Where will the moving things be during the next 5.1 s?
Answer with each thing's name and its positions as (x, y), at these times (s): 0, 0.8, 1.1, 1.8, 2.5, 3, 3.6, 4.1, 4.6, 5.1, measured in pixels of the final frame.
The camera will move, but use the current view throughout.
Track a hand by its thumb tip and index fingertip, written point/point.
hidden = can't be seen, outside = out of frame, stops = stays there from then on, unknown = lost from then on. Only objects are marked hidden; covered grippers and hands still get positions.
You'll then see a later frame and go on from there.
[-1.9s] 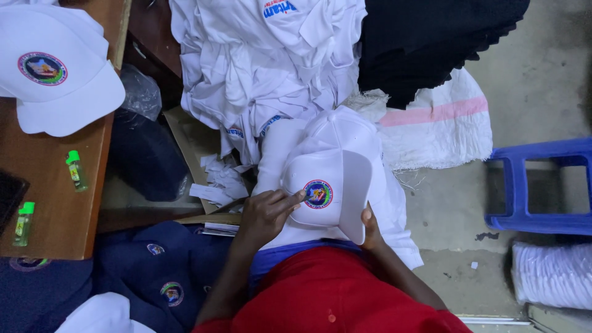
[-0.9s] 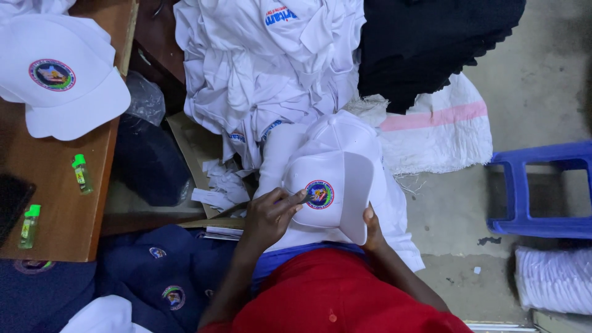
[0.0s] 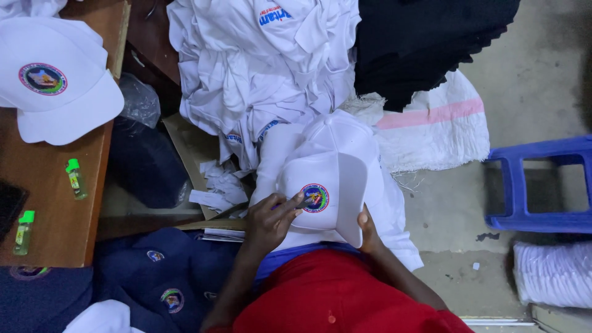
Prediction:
white baseball cap with round logo: (323, 196) (324, 196) (322, 197) (324, 199) (329, 192) stops
purple thread snips: (298, 205) (298, 207) (297, 211) (267, 214) (298, 210) stops
left hand: (299, 210)/(303, 193) (302, 215)/(307, 200) (301, 217)/(307, 203) (293, 228)/(274, 187) (311, 214)/(300, 186) (306, 216)/(304, 195) (309, 216)/(308, 194) (313, 214)/(311, 196) (306, 212)/(306, 196) (306, 211)/(307, 195)
right hand: (361, 214)/(338, 182) (364, 209)/(338, 183) (361, 205)/(336, 184) (376, 207)/(334, 184) (373, 208)/(338, 181) (377, 202)/(338, 174) (383, 187)/(335, 176) (373, 190)/(329, 183) (381, 189)/(329, 184) (376, 196)/(329, 193)

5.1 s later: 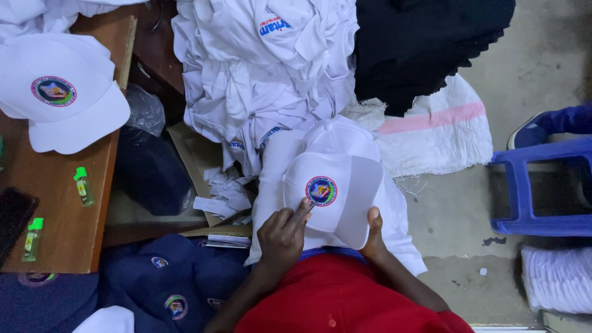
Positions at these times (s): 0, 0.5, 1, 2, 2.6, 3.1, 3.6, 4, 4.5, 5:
purple thread snips: (301, 215) (301, 214) (301, 215) (299, 211) (294, 215) (275, 201) (262, 209) (305, 213) (305, 210) (308, 206)
left hand: (308, 216)/(309, 200) (308, 217)/(306, 200) (308, 218)/(308, 200) (304, 216)/(305, 201) (303, 216)/(300, 194) (275, 199)/(273, 177) (266, 202)/(258, 181) (310, 217)/(300, 199) (309, 217)/(300, 196) (311, 212)/(303, 195)
right hand: (376, 200)/(329, 197) (376, 199)/(327, 193) (372, 197)/(325, 193) (366, 213)/(332, 185) (371, 206)/(334, 183) (355, 234)/(337, 187) (358, 226)/(337, 190) (357, 228)/(336, 190) (349, 232)/(340, 190) (352, 232)/(341, 190)

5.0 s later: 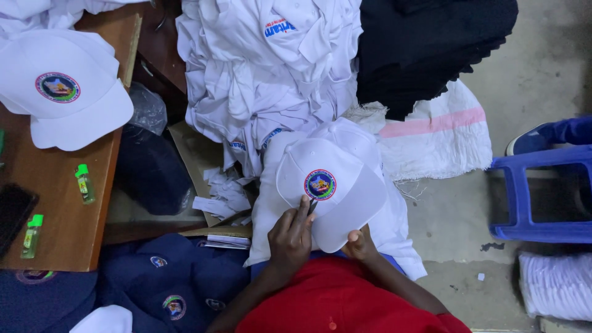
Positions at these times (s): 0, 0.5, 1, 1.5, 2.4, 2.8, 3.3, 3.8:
purple thread snips: (309, 209) (307, 208) (311, 208) (310, 208) (310, 219) stops
left hand: (313, 215)/(304, 198) (310, 211)/(306, 195) (313, 212)/(309, 194) (313, 214)/(304, 195) (314, 222)/(315, 205) (314, 226)/(319, 209) stops
right hand: (353, 236)/(342, 193) (363, 224)/(341, 184) (364, 221)/(343, 180) (354, 232)/(341, 191) (363, 213)/(339, 182) (365, 211)/(338, 181) (357, 216)/(340, 184) (358, 214)/(340, 185)

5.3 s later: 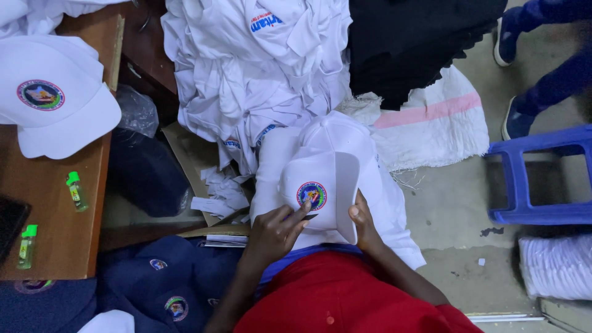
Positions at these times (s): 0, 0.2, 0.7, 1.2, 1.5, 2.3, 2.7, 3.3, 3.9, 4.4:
purple thread snips: (305, 217) (305, 217) (305, 216) (311, 215) (313, 214) (297, 208) (300, 209) (299, 213) (294, 210) (265, 222)
left hand: (307, 221)/(312, 204) (308, 222)/(313, 204) (306, 220)/(311, 203) (315, 220)/(315, 203) (315, 218)/(315, 201) (303, 211)/(296, 193) (306, 214)/(303, 196) (306, 218)/(308, 203) (299, 212)/(294, 193) (290, 216)/(281, 223)
right hand: (349, 206)/(336, 175) (347, 204)/(335, 174) (352, 204)/(336, 175) (348, 207)/(331, 177) (348, 206)/(330, 177) (349, 222)/(332, 186) (353, 238)/(341, 188) (355, 234)/(341, 186) (352, 240)/(335, 184) (332, 245)/(324, 188)

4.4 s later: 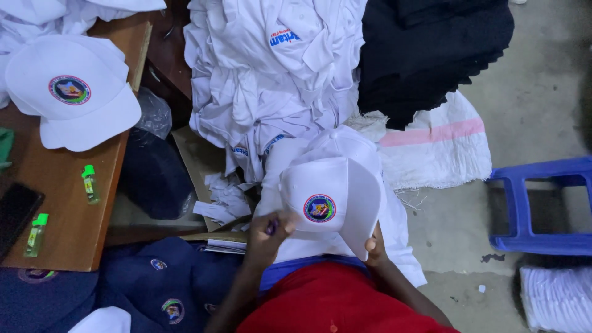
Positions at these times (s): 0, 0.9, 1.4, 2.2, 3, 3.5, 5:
white baseball cap with round logo: (330, 202) (291, 212) (291, 206) (288, 214) (293, 205) (289, 197) (268, 198)
purple thread snips: (272, 227) (66, 198) (66, 204) stops
left hand: (297, 223)/(288, 229) (76, 201)/(46, 202) (287, 205)/(277, 185) (288, 207)/(281, 199) (289, 242)/(289, 242) (281, 206)/(282, 198) (296, 202)/(295, 195)
right hand: (337, 254)/(332, 198) (308, 267)/(287, 228) (310, 250)/(294, 231) (291, 198)/(292, 201) (291, 189)/(294, 190) (289, 196)/(292, 194) (285, 181)/(291, 174)

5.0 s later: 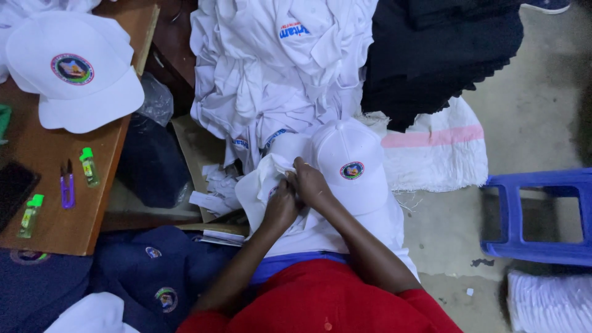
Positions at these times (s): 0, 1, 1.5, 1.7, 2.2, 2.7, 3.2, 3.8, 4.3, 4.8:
white baseball cap with round logo: (270, 191) (274, 200) (271, 205) (272, 203) (278, 199) (274, 201) (277, 199) (278, 202) (277, 200) (281, 198)
left hand: (298, 197)/(297, 190) (258, 209)/(260, 208) (279, 203)/(265, 192) (272, 221)/(272, 211) (274, 208)/(270, 207) (274, 214)/(274, 199) (264, 210)/(275, 206) (272, 195)/(268, 195) (265, 207)/(269, 193) (271, 200)/(272, 200)
right hand: (288, 175)/(294, 169) (285, 175)/(288, 177) (288, 189)/(291, 182) (288, 190)/(283, 161) (279, 205)/(287, 169) (279, 199)/(293, 169) (278, 204)/(292, 171) (277, 205)/(285, 174) (279, 203)/(295, 166) (281, 196)/(291, 159)

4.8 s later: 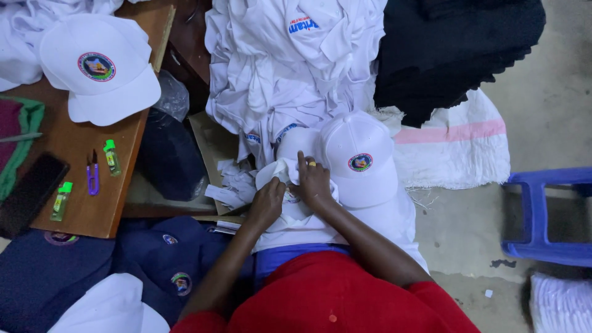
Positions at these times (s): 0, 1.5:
right hand: (290, 187)/(300, 151) (282, 194)/(278, 192)

